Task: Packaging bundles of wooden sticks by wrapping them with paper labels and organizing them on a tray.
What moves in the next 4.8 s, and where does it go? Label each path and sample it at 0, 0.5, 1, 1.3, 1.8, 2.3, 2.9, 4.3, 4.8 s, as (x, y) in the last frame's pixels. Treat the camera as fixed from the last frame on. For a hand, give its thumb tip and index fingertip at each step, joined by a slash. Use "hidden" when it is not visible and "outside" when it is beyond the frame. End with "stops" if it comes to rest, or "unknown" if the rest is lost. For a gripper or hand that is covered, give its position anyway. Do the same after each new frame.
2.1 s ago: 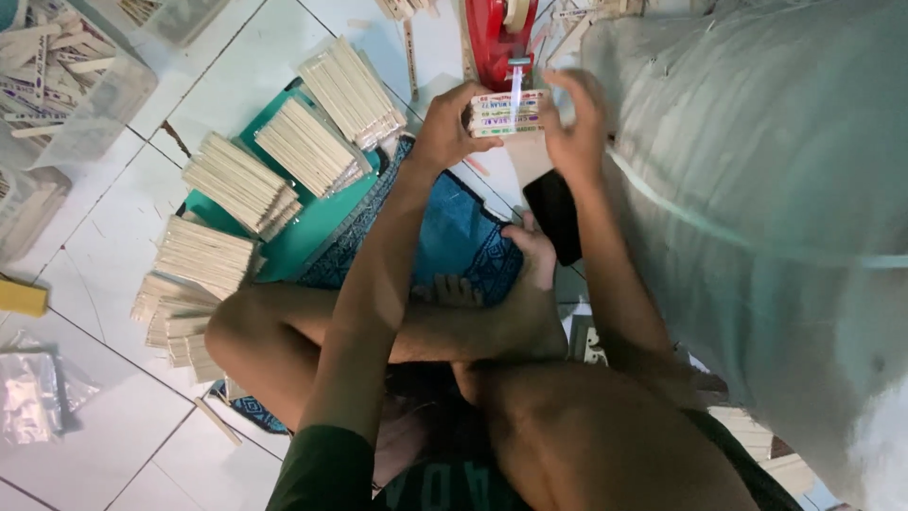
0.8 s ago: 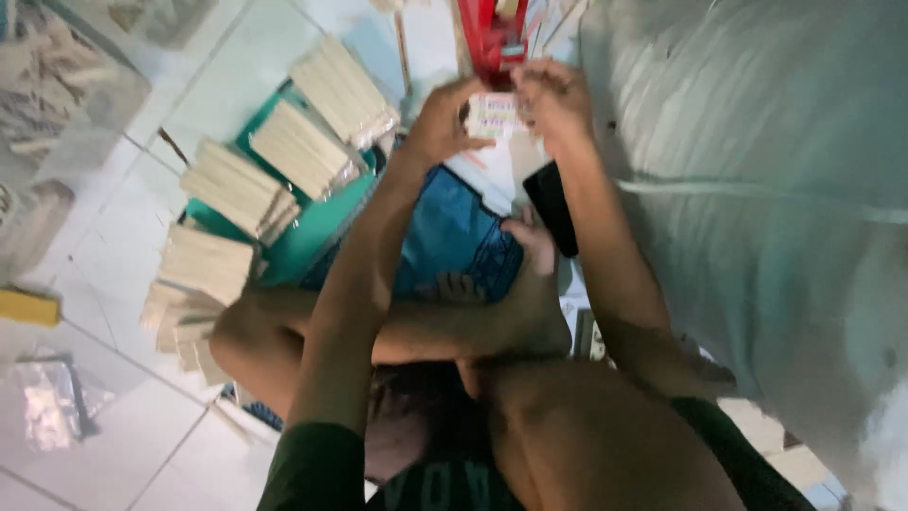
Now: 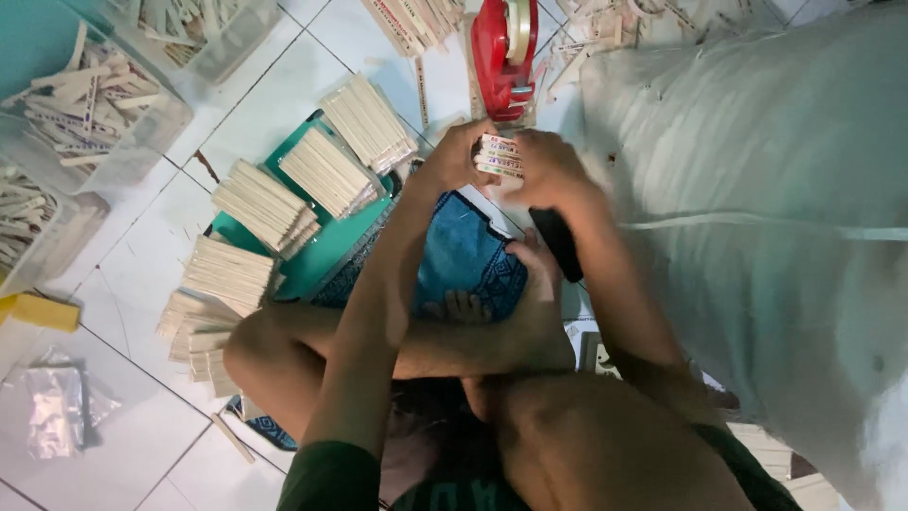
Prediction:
bundle of wooden stick packs: (505, 155) (504, 141) (516, 140) (514, 140) (515, 145) (522, 144) (516, 148) (511, 160) (510, 162)
left hand: (504, 183)/(495, 145) (499, 166)/(447, 98) (517, 171)/(493, 121) (511, 168)/(498, 121) (510, 170)/(503, 123) (513, 175)/(507, 124) (509, 174)/(504, 130) (499, 191)/(499, 152) (494, 195)/(496, 154)
right hand: (509, 171)/(516, 137) (497, 165)/(521, 133) (547, 166)/(553, 143) (549, 87)/(543, 79) (535, 134)/(538, 142) (520, 164)/(520, 180) (525, 113)/(523, 120) (517, 131)/(516, 128) (523, 170)/(519, 148)

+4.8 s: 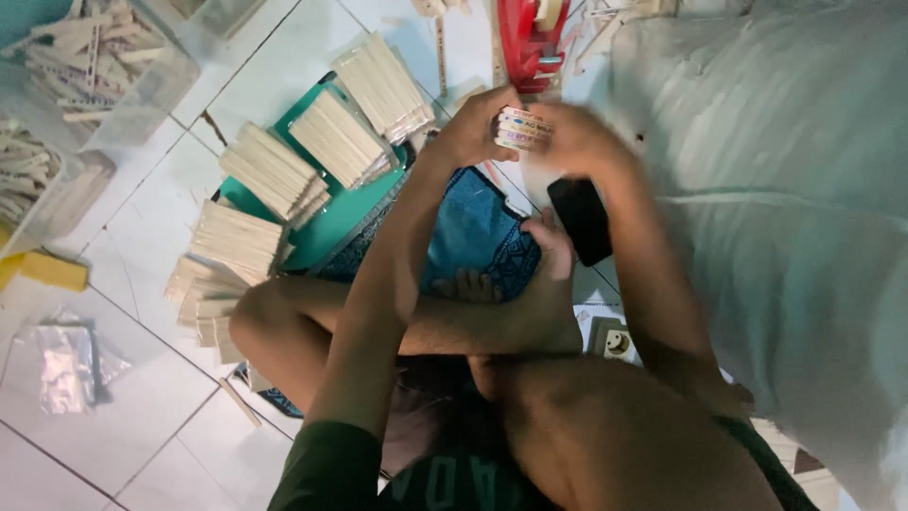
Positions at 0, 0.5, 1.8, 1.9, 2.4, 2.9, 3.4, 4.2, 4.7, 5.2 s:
bundle of wooden stick packs: (526, 131) (540, 148) (165, 481) stops
bundle of wooden stick packs: (383, 88) (383, 88) (383, 88) (383, 88) (378, 70) (380, 90) (555, 109) (560, 119) (562, 111) (567, 111)
left hand: (509, 164)/(515, 119) (512, 190)/(483, 143) (218, 393)/(178, 411) (217, 376)/(183, 393) (355, 83)/(326, 20) (380, 108)/(368, 82) (554, 142)/(543, 71) (557, 150)/(553, 99) (556, 140)/(549, 93) (558, 148)/(556, 97)
right hand: (541, 139)/(538, 115) (499, 184)/(559, 139) (366, 218)/(364, 197) (378, 143)/(383, 128) (372, 93)/(400, 92) (374, 119)/(398, 68) (544, 134)/(591, 81) (601, 57)/(597, 57) (581, 127)/(579, 145) (568, 146)/(588, 165)

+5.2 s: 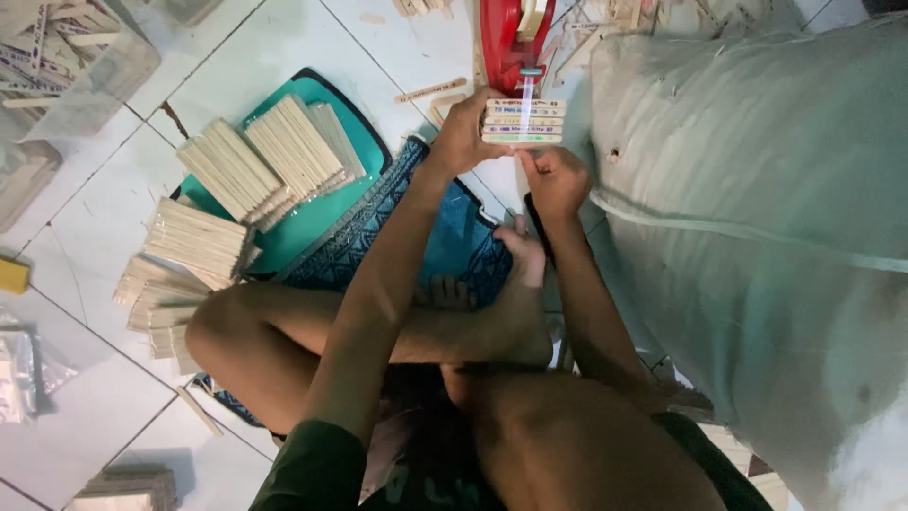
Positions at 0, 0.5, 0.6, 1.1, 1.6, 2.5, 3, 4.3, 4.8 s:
bundle of wooden stick packs: (524, 121) (516, 127) (516, 126) (511, 130) (517, 142) (504, 153) (544, 131) (514, 138) (519, 131)
left hand: (511, 158)/(508, 108) (503, 163)/(502, 113) (504, 162)/(502, 115) (505, 158)/(504, 110) (502, 174)/(507, 131) (510, 179)/(502, 139) (502, 189)/(466, 110) (508, 167)/(504, 126) (510, 173)/(507, 119)
right hand: (522, 157)/(542, 176) (529, 97)/(527, 97) (532, 95)/(530, 96) (529, 95)/(528, 97) (531, 108)/(530, 106) (504, 182)/(521, 139) (522, 168)/(535, 139) (530, 73)/(524, 75) (519, 162)/(515, 162)

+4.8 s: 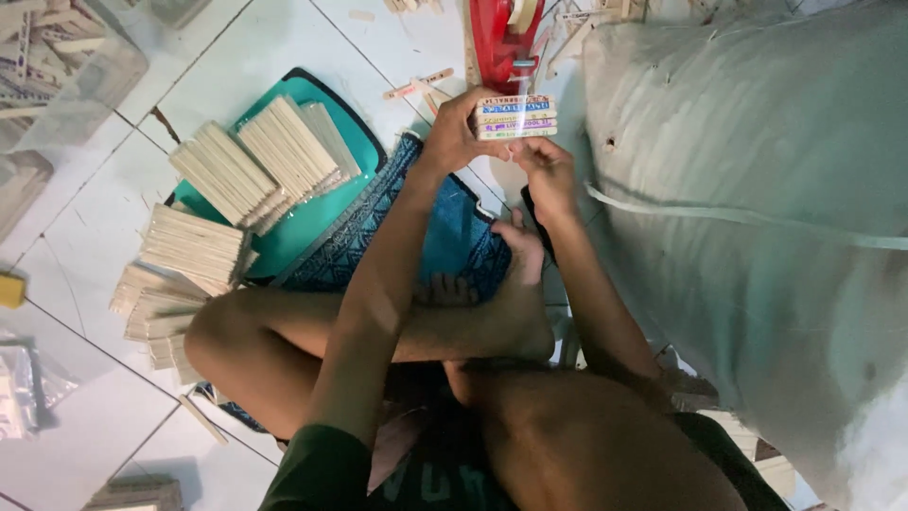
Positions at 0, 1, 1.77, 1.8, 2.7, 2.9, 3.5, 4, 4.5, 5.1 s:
bundle of wooden stick packs: (516, 118) (507, 123) (503, 135) (504, 133) (485, 134) (482, 124) (385, 208) outside outside outside
bundle of wooden stick packs: (150, 311) (150, 311) (150, 311) (150, 311) (150, 311) (150, 311) (150, 311) (150, 311) (150, 311) (172, 324)
left hand: (508, 160)/(504, 105) (502, 154)/(496, 112) (491, 170)/(493, 131) (491, 170)/(492, 131) (490, 163)/(478, 119) (490, 165)/(466, 81) (378, 287)/(351, 240) outside (219, 420)/(148, 429) (175, 357)/(107, 387)
right hand: (516, 149)/(512, 149) (522, 88)/(519, 86) (516, 100)/(512, 94) (516, 101)/(513, 95) (487, 160)/(504, 116) (478, 160)/(487, 122) (379, 316)/(339, 229) (345, 415)/(295, 376) (347, 423)/(306, 400) (354, 409)/(320, 380)

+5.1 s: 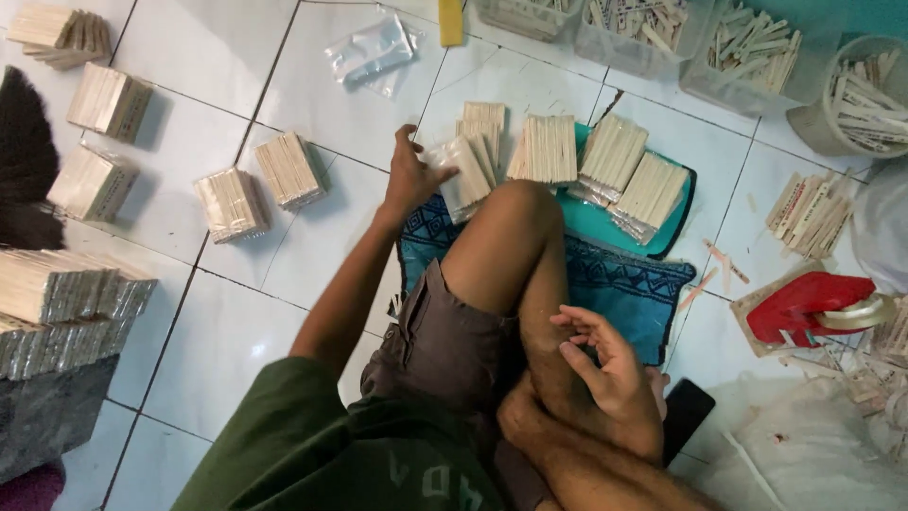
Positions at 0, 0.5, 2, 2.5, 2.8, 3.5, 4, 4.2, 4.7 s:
bundle of wooden stick packs: (468, 159) (471, 154) (486, 133) (488, 137) (490, 127) (709, 314) (729, 362) (725, 374) (754, 387)
left hand: (455, 174)/(414, 131) (467, 163)/(438, 160) (486, 129)/(475, 126) (498, 131)/(478, 130) (494, 115)/(459, 97) (712, 347)/(719, 280) (724, 369)/(775, 335) (718, 373)/(776, 342) (753, 391)/(788, 368)
right hand: (564, 352)/(562, 311) (566, 349)/(560, 313) (561, 340)/(552, 306) (550, 334)/(545, 303) (555, 334)/(551, 304) (678, 320)/(724, 309) (720, 370)/(791, 378) (720, 372)/(787, 381) (750, 385)/(825, 400)

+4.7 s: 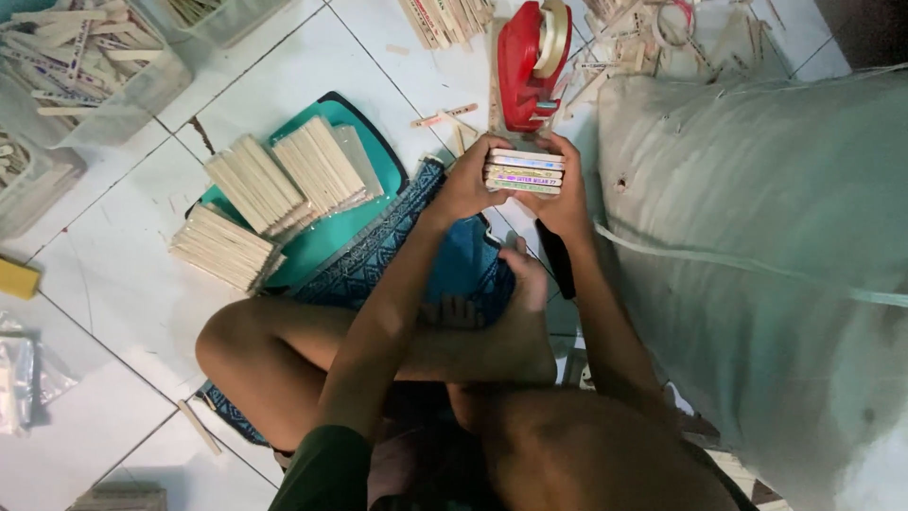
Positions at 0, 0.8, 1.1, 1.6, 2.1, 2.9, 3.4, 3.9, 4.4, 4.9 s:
single flat pack of wooden sticks: hidden (548, 147) (584, 144) (592, 147) (601, 121) (625, 133) (717, 69) (592, 121) (576, 145) (568, 155)
right hand: (509, 189)/(552, 135) (563, 163)/(574, 153) (619, 148)/(624, 140) (615, 154)/(595, 150) (617, 147)/(654, 122) (624, 147)/(654, 142) (727, 103)/(756, 75) (603, 141)/(600, 145) (585, 166)/(582, 174) (573, 186)/(587, 153)

